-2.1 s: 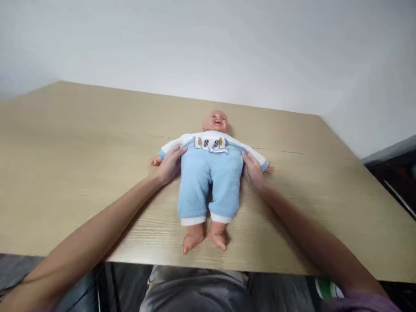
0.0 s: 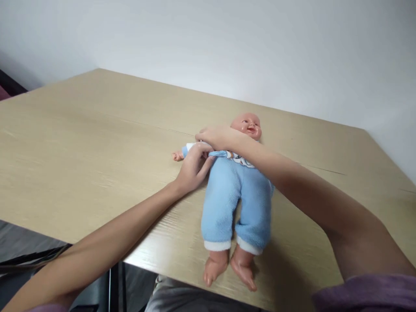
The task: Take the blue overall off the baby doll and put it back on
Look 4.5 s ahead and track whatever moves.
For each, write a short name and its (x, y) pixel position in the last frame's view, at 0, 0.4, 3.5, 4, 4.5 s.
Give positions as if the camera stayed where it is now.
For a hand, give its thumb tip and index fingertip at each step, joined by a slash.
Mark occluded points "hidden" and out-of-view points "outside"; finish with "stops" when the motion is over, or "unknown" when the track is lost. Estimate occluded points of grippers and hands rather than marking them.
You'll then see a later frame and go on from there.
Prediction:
left hand: (215, 156)/(214, 155) (215, 162)/(216, 156) (224, 139)/(222, 140) (228, 141)/(223, 140) unknown
right hand: (207, 149)/(203, 147) (227, 133)/(217, 124) (233, 140)/(237, 140) (233, 136)/(237, 140) (239, 145)/(244, 149)

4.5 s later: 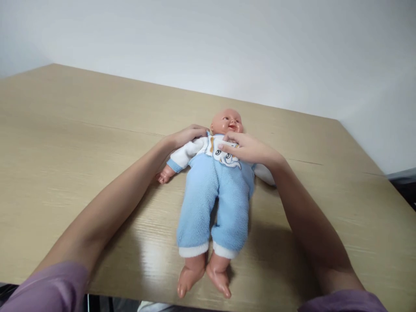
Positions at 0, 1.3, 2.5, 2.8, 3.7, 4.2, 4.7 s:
baby doll in white shirt: (220, 176) (222, 177) (218, 181) (217, 184) (216, 178) stops
right hand: (218, 145)/(224, 149) (252, 159)/(254, 151) (245, 162)/(256, 153) (254, 168)/(251, 162) (258, 152)/(258, 158) unknown

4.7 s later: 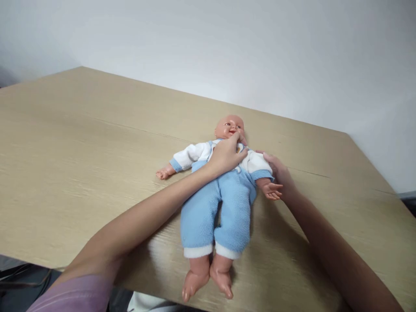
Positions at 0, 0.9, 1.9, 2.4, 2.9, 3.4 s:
left hand: (246, 149)/(245, 145) (245, 148)/(241, 145) (204, 162)/(196, 170) (205, 163)/(196, 166) (204, 163)/(199, 166) (204, 160)/(204, 157)

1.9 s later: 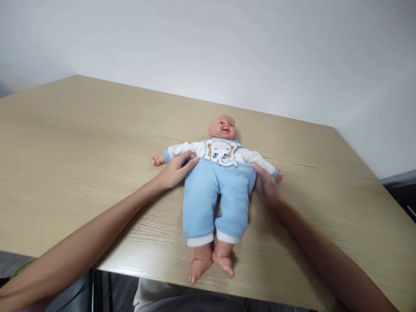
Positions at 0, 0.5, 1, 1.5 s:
left hand: (200, 158)/(192, 167) (200, 159)/(192, 163) (199, 159)/(195, 163) (199, 156)/(199, 153)
right hand: (252, 162)/(250, 171) (247, 170)/(249, 171) (250, 169)/(249, 167) (264, 179)/(269, 164)

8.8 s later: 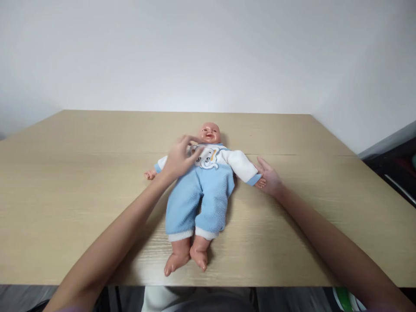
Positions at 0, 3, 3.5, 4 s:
baby doll in white shirt: (202, 176) hidden outside outside
blue fleece overall: (200, 191) hidden outside outside

